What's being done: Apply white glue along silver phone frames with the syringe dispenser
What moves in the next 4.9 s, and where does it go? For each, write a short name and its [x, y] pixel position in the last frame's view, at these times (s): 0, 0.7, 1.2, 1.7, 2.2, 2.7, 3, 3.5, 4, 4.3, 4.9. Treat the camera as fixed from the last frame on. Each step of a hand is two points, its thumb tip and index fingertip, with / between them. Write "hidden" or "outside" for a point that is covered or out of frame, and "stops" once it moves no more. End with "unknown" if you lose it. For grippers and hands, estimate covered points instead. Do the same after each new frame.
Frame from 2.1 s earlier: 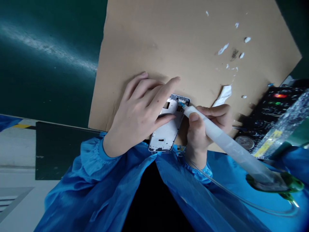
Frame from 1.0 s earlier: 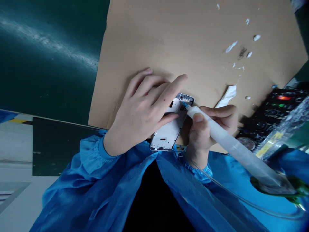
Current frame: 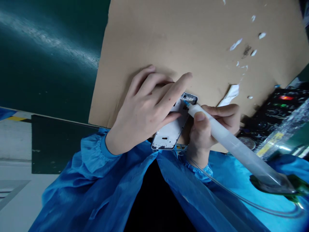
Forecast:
white glue syringe dispenser: [235, 147] [233, 145] [232, 144] [240, 145] [239, 154] [224, 149] [219, 147] [226, 153] [227, 144] [230, 147] [218, 130]
silver phone frame: [172, 123] [173, 123] [172, 123] [175, 125] [190, 91] hidden hidden hidden hidden hidden hidden
left hand: [177, 107]/[197, 79] [175, 108]/[198, 79] [177, 107]/[197, 78] [175, 110]/[196, 78] [173, 53]/outside unknown
right hand: [196, 112]/[204, 114] [196, 111]/[202, 112] [196, 110]/[203, 112] [212, 113]/[211, 115] [236, 123]/[217, 117] [225, 121]/[209, 115] [221, 123]/[206, 117] [223, 123]/[206, 119] [212, 112]/[209, 113] [226, 110]/[218, 109] [220, 114]/[219, 104]

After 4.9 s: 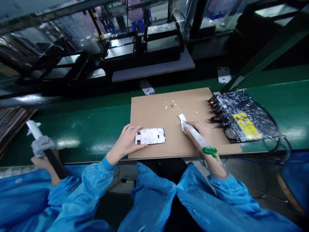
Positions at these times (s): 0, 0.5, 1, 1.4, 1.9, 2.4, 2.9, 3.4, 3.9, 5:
white glue syringe dispenser: [197, 137] [195, 142] [206, 139] [182, 139] [181, 140] [180, 140] [180, 140] stops
silver phone frame: [151, 136] [153, 143] [159, 145] [159, 149] stops
left hand: [145, 144]/[143, 128] [148, 148]/[146, 128] [159, 146]/[151, 127] [162, 151]/[152, 127] stops
right hand: [184, 128]/[184, 125] [186, 131]/[182, 128] [181, 129]/[186, 129] [161, 136]/[166, 135] stops

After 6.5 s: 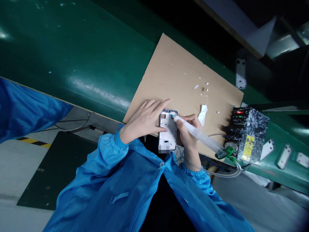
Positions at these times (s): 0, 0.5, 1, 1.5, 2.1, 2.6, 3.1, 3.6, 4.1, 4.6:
white glue syringe dispenser: [200, 135] [200, 135] [199, 135] [199, 135] [198, 135] [198, 134] [205, 138] [224, 148] [210, 147] [206, 145]
silver phone frame: [168, 131] [168, 131] [168, 131] [168, 131] [168, 131] [168, 130] [168, 130] [161, 110] [167, 86] [174, 32]
left hand: [164, 130]/[170, 101] [165, 129]/[170, 101] [165, 130]/[170, 100] [165, 130]/[170, 101] [165, 130]/[170, 101] [165, 129]/[171, 101] [164, 129]/[171, 100] [154, 105]/[159, 81] [158, 96]/[153, 65] [165, 47]/[165, 7]
right hand: [177, 119]/[180, 122] [177, 119]/[180, 121] [176, 119]/[180, 121] [176, 119]/[179, 120] [176, 118]/[180, 120] [176, 118]/[180, 119] [187, 120]/[189, 122] [209, 126]/[209, 127] [203, 128]/[200, 128] [200, 129]/[197, 128]

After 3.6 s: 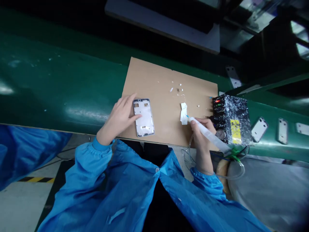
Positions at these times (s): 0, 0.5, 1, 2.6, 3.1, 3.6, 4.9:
white glue syringe dispenser: [211, 137] [199, 139] [195, 138] [208, 137] hidden hidden [189, 135]
silver phone frame: [143, 117] [142, 97] [138, 56] [152, 46] stops
silver phone frame: hidden hidden hidden [18, 4] [36, 10] [90, 38] [158, 138]
left hand: [140, 114]/[137, 94] [141, 106]/[130, 83] [137, 66]/[128, 41] [87, 55]/[66, 42] [55, 29]/[14, 14] [94, 62]/[73, 42] [157, 131]/[151, 112]
right hand: [191, 120]/[195, 121] [187, 124]/[186, 124] [185, 125]/[184, 125] [191, 120]/[192, 121] unknown

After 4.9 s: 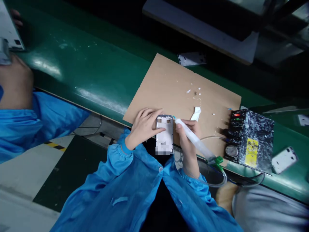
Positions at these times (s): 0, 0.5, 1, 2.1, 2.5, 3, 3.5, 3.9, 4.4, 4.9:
white glue syringe dispenser: [196, 140] [187, 139] [186, 138] [187, 139] stops
right hand: [177, 124]/[180, 123] [168, 124]/[171, 123] stops

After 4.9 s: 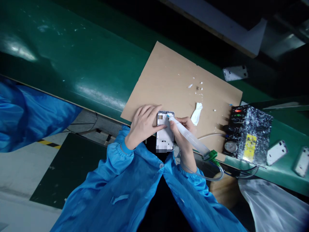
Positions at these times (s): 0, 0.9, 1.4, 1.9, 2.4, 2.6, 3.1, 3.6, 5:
white glue syringe dispenser: [190, 137] [191, 138] [191, 138] [191, 138] [190, 137] [190, 137] [190, 137] [190, 137] [198, 140]
right hand: [170, 121]/[173, 121] [170, 122]/[174, 123] [170, 122]/[173, 123] [170, 121]/[173, 122] [169, 121]/[172, 122] [169, 121]/[173, 122] [169, 121]/[173, 122] [169, 121]/[174, 121] [177, 119]/[181, 119]

